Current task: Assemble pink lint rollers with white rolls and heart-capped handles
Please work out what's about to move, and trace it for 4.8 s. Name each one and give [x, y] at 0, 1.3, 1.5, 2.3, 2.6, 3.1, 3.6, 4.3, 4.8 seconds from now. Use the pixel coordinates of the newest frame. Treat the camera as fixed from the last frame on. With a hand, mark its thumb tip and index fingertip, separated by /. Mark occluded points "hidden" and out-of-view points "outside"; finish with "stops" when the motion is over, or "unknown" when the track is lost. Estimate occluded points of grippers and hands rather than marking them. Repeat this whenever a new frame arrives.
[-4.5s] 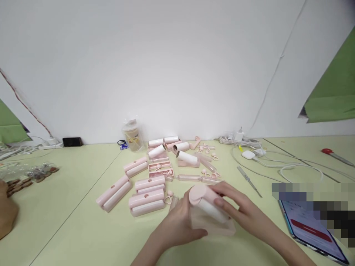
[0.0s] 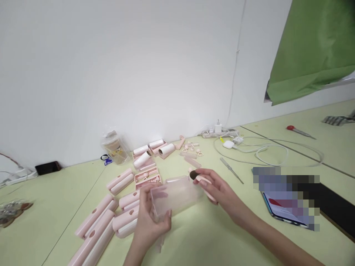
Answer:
white adhesive roll: [194, 180] [184, 179] [185, 191] [180, 190] [180, 182] [182, 183] [187, 185] [226, 164] [214, 170]
clear plastic roller cover: [176, 197] [191, 227] stops
round pink end cap: [204, 182] [201, 169] [190, 175] [182, 179] [180, 178] [182, 180] [192, 183] [243, 162] [226, 170]
round pink end cap: [211, 195] [211, 174] [209, 175] [203, 179] [192, 180] hidden hidden hidden hidden
left hand: [167, 209]/[158, 190] [189, 188]/[186, 174] [194, 199]/[191, 181] [188, 189]/[180, 166] [186, 184]/[180, 167] [187, 187]/[182, 169] [195, 195]/[172, 166] [184, 153]/[182, 149] [185, 147]/[183, 143]
right hand: [200, 179]/[195, 175] [200, 161]/[196, 166] [188, 167]/[188, 173] [198, 170]/[194, 169] [193, 172]/[187, 171] [191, 174]/[187, 172] [191, 180]/[188, 168] [244, 156]/[230, 156] [227, 162]/[216, 163]

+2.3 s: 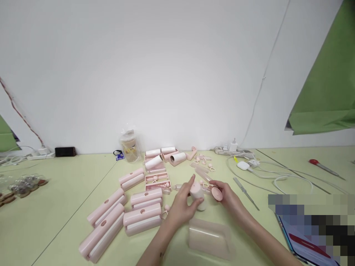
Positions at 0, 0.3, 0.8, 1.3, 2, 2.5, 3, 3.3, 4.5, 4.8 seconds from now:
white adhesive roll: [198, 198] [200, 190] [202, 191] [206, 195] [247, 183] [234, 186] [241, 190] [225, 205] [189, 200] [200, 196]
round pink end cap: [196, 189] [195, 187] [197, 190] [207, 195] [264, 185] [244, 190] [254, 195] [242, 221] [206, 213] [221, 200]
round pink end cap: [217, 194] [206, 193] hidden hidden hidden hidden hidden [205, 186] [170, 189] [178, 196]
pink roller handle frame: [191, 154] [191, 154] [191, 154] [191, 154] [191, 154] [198, 155] [186, 165] [183, 214] [185, 215] [201, 213]
left hand: [201, 200]/[195, 176] [201, 195]/[197, 176] [202, 197]/[200, 179] [210, 208]/[191, 173] [196, 164]/[194, 159] [197, 158]/[196, 154] [170, 165]/[170, 155] [179, 186]/[179, 185] [177, 189]/[165, 185] [190, 194]/[179, 185]
right hand: [212, 183]/[208, 182] [208, 184]/[201, 182] [207, 186]/[202, 183] [208, 191]/[203, 179] [265, 178]/[250, 176] [247, 182]/[233, 180] [258, 187]/[235, 179] [250, 217]/[217, 185] [194, 222]/[196, 201] [209, 213]/[206, 189]

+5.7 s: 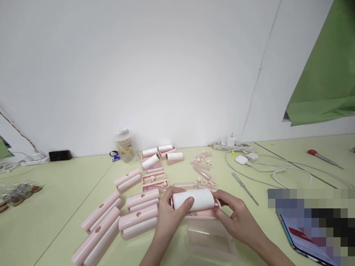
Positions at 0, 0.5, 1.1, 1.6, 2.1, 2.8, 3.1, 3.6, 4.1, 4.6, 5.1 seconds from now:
white adhesive roll: [194, 200] [192, 201] [220, 232] [212, 232] [200, 232] [90, 190] [102, 200] [106, 199] stops
clear plastic roller cover: [211, 239] [211, 239] [208, 244] [213, 241] [209, 240] [92, 194] [103, 202] [107, 201] stops
pink roller handle frame: [197, 214] [196, 214] [213, 212] [209, 216] [206, 222] [86, 182] [98, 194] [103, 195] stops
white adhesive roll: [175, 157] [175, 157] [175, 157] [175, 157] [175, 157] [175, 157] [175, 157] [175, 157] [179, 157] [206, 192] [216, 199]
clear plastic roller cover: [175, 161] [175, 161] [175, 161] [175, 161] [175, 161] [175, 161] [175, 161] [175, 161] [181, 161] [204, 204] [195, 213]
left hand: [191, 198]/[185, 194] [185, 193]/[184, 193] [208, 258]/[186, 190] [212, 243]/[179, 186] [211, 245]/[192, 189] [91, 184]/[82, 185] [101, 197]/[94, 196] [157, 164]/[153, 159] [178, 157]/[175, 154] [202, 201]/[194, 174] [197, 220]/[189, 197]
right hand: [216, 206]/[205, 201] [215, 214]/[209, 191] [219, 214]/[211, 196] [214, 223]/[200, 211] [210, 229]/[201, 220] [211, 215]/[202, 206] [210, 216]/[201, 211] [208, 218]/[200, 216] [216, 208]/[208, 205] [213, 205]/[211, 186] [223, 195]/[216, 186]

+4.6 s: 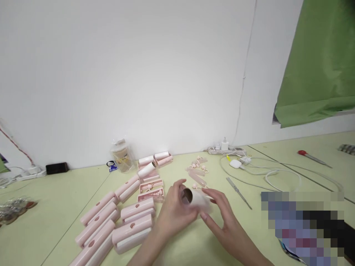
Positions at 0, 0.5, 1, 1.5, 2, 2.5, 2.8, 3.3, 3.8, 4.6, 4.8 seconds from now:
white adhesive roll: [196, 199] [206, 205] [204, 203] [204, 203] [204, 203] [204, 203] [204, 203] [208, 206] [187, 235] [203, 243] [206, 245]
clear plastic roller cover: [193, 211] [185, 221] [171, 204] [190, 221] [179, 212] [187, 218] [188, 220] [180, 216] stops
round pink end cap: hidden [192, 221] [178, 196] [205, 225] [211, 207] [205, 195] [204, 194] [211, 195] [182, 207] [212, 265] outside
round pink end cap: hidden [188, 222] [197, 220] [208, 217] [219, 215] [221, 212] [222, 211] [224, 208] [211, 215] [188, 216] [189, 216]
left hand: [194, 208]/[185, 181] [189, 228]/[181, 205] [174, 213]/[158, 194] [189, 239]/[203, 247] [178, 219]/[168, 203] [183, 229]/[178, 209] [184, 232]/[184, 217] [189, 232]/[183, 206] [183, 218]/[179, 205] outside/[211, 258] outside
right hand: [204, 212]/[201, 193] [212, 201]/[206, 192] [210, 198]/[212, 189] [198, 211]/[187, 218] [210, 202]/[207, 208] [212, 204]/[200, 195] [211, 202]/[201, 195] [208, 204]/[207, 195] [200, 210]/[197, 201] [202, 208]/[191, 201] [204, 209]/[192, 201]

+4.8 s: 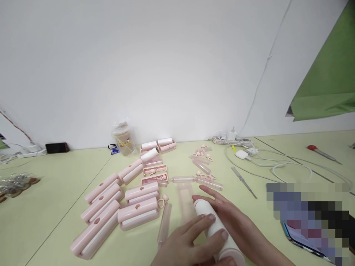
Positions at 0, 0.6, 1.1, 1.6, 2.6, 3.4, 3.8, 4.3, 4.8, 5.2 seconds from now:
white adhesive roll: [217, 231] [219, 232] [215, 227] [211, 222] [217, 202] [220, 224] [213, 218] [208, 197] [204, 204] [199, 203]
round pink end cap: [230, 259] [228, 258] [227, 257] [222, 240] [227, 212] [236, 255] [229, 246] [231, 210] [227, 213] [223, 213]
round pink end cap: [197, 202] [202, 202] hidden hidden hidden hidden [193, 189] [183, 182] hidden hidden
pink roller handle frame: [154, 171] [154, 171] [154, 171] [154, 171] [164, 162] [198, 226] [200, 228] [201, 209] [200, 217] [197, 216]
left hand: [225, 262]/outside outside/[233, 246] [214, 261]/[220, 231] [214, 252]/[221, 224] [164, 157]/[163, 153] [189, 190]/[199, 193] [189, 193]/[193, 191] [188, 193]/[182, 181] [191, 192]/[190, 187] [184, 188]/[187, 187]
right hand: [215, 197]/[201, 187] [214, 206]/[200, 194] [235, 236]/[198, 196] [219, 246]/[197, 194] [224, 208]/[208, 187] [236, 263]/[211, 198] [232, 257]/[204, 192] [230, 204]/[209, 187] [225, 207]/[208, 198] [218, 211]/[212, 214]

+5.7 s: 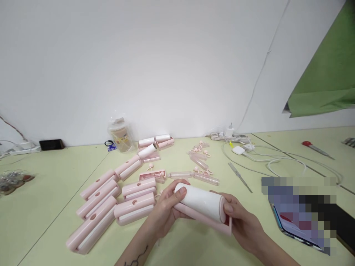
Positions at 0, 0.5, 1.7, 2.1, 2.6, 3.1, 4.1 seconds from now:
white adhesive roll: [200, 202] [190, 189] [225, 194] [221, 205] [211, 228] [205, 230] [160, 168]
clear plastic roller cover: [189, 211] [189, 211] [198, 201] [216, 224] [215, 236] [210, 233] [160, 170]
round pink end cap: [222, 209] [212, 192] hidden hidden hidden hidden hidden
pink roller handle frame: [202, 219] [193, 202] [237, 196] [219, 190] [211, 214] [208, 221] [160, 162]
left hand: [186, 187]/[188, 186] [180, 182]/[177, 179] [195, 221]/[201, 193] [205, 240]/[200, 193] [209, 247]/[200, 194] [209, 247]/[198, 192] [202, 219]/[192, 197]
right hand: [221, 205]/[222, 218] [213, 204]/[209, 175] [231, 174]/[225, 170] [219, 191]/[211, 176] [212, 222]/[193, 204] [211, 236]/[194, 216] [155, 156]/[154, 152]

